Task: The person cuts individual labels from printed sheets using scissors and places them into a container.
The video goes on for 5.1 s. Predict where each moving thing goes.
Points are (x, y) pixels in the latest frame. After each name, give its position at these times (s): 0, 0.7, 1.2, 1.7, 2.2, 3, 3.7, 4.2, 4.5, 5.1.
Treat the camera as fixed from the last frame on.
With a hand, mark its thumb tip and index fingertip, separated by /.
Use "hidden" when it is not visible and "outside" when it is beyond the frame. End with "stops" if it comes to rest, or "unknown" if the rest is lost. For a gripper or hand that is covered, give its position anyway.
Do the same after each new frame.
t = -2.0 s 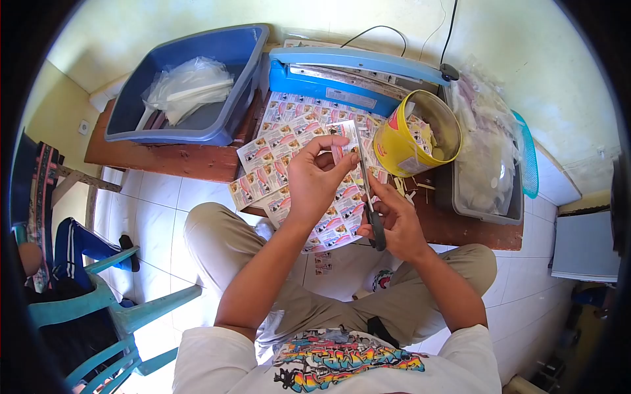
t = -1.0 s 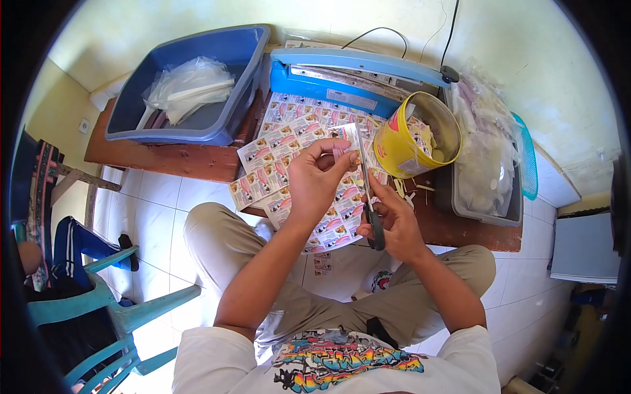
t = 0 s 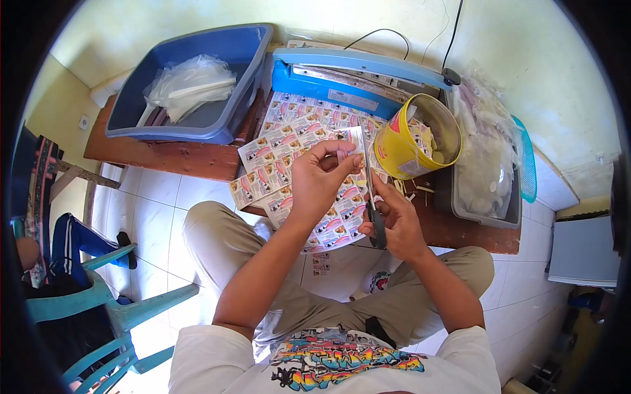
small printed label: (350, 146) (355, 148) (357, 150) (359, 152) (359, 152) (346, 144) (353, 153) (357, 155) (365, 158) (389, 180)
right hand: (356, 231)/(371, 170) (359, 225)/(374, 167) (363, 223)/(374, 167) (363, 221)/(376, 166) (365, 220)/(376, 166) (364, 220)/(372, 177) (369, 223)/(367, 185) (366, 222)/(367, 185) (376, 198)/(376, 174) (400, 190)/(401, 175)

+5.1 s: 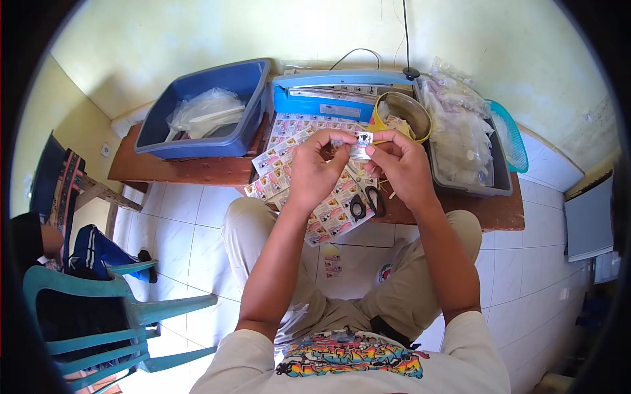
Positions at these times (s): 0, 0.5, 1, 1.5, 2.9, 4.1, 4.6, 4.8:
black-handled scissors: (362, 192) (362, 192) (362, 192) (360, 186) (362, 190) (363, 178) stops
small printed label: (359, 146) (355, 141) (361, 133) (346, 127) (344, 131) (334, 125) stops
left hand: (347, 150)/(352, 143) (343, 147)/(349, 135) (350, 138)/(353, 129) (342, 133)/(343, 124) (342, 135)/(341, 129) (340, 130)/(332, 124) stops
right hand: (368, 150)/(369, 142) (366, 145)/(366, 135) (372, 137)/(370, 128) (357, 187)/(358, 166) (362, 201)/(367, 174) (346, 204)/(356, 154) (345, 198)/(356, 151) (345, 196)/(356, 153)

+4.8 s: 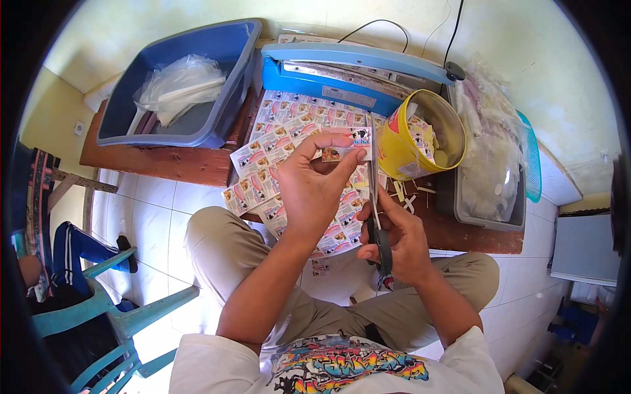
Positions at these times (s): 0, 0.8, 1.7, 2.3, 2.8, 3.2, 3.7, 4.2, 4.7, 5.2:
small printed label: (350, 144) (352, 144) (355, 147) (358, 150) (355, 151) (349, 150) (361, 154) (365, 157) (371, 166) (417, 178)
left hand: (359, 156)/(348, 142) (361, 156)/(350, 142) (364, 159)/(354, 145) (367, 161)/(359, 148) (364, 162)/(353, 148) (357, 158)/(349, 144) (372, 162)/(359, 139) (374, 165)/(365, 141) (383, 178)/(373, 153) (412, 181)/(411, 161)
right hand: (354, 258)/(373, 181) (350, 256)/(373, 181) (354, 249)/(376, 180) (355, 247)/(378, 178) (353, 242)/(376, 177) (353, 226)/(379, 176) (369, 222)/(369, 181) (373, 213)/(372, 180) (398, 183)/(398, 161) (433, 181)/(437, 157)

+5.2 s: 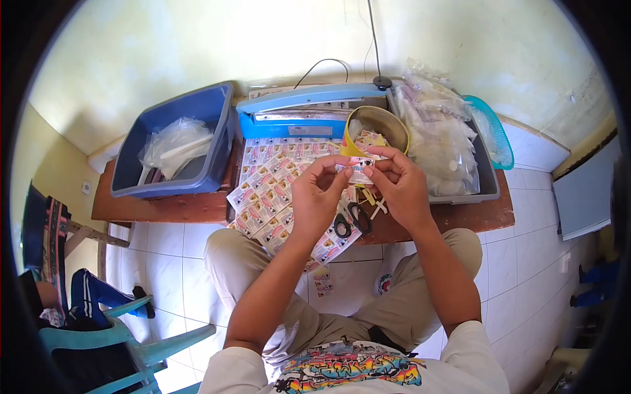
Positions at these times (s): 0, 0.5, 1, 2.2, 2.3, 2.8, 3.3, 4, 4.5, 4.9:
small printed label: (358, 170) (383, 131) (384, 129) (374, 144) (374, 144) hidden hidden hidden hidden hidden
strip of printed labels: (279, 204) (279, 204) (279, 204) (279, 204) (279, 204) (279, 204) (279, 204) (263, 200) (275, 193) (275, 201)
left hand: (352, 172)/(348, 159) (370, 131)/(371, 124) (371, 127)/(368, 119) (366, 133)/(365, 120) (364, 134)/(363, 120) (302, 156)/(298, 144) (295, 197)/(290, 181) (300, 204)/(298, 189) (294, 202)/(288, 179) (290, 210)/(288, 190)
right hand: (367, 167)/(368, 150) (396, 129)/(394, 121) (395, 132)/(398, 118) (389, 135)/(393, 121) (386, 135)/(388, 119) (332, 163)/(331, 144) (308, 188)/(311, 172) (312, 184)/(311, 178) (322, 183)/(322, 178) (330, 187)/(330, 182)

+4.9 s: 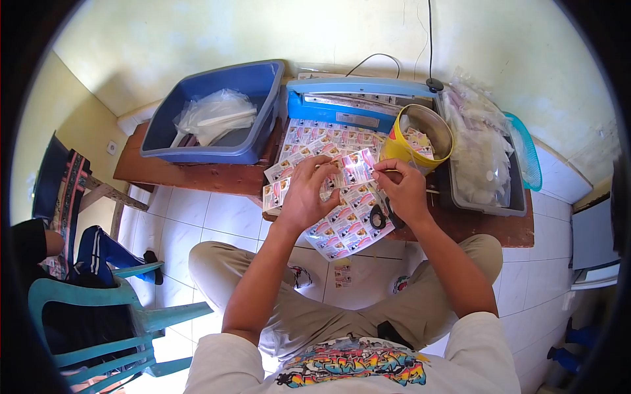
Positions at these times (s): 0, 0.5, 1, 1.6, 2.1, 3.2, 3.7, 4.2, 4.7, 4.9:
strip of printed labels: (322, 179) (319, 194) (331, 181) (325, 175) stops
left hand: (333, 191)/(336, 170) (335, 199)/(334, 183) (344, 190)/(344, 172) (337, 183)/(334, 167) (336, 179)/(334, 173) (345, 184)/(343, 179) stops
right hand: (376, 175)/(376, 171) (383, 198)/(388, 180) (379, 219)/(383, 191) (386, 221)/(384, 186) (376, 235)/(381, 194) (372, 219)/(375, 181) (371, 219)/(375, 182) stops

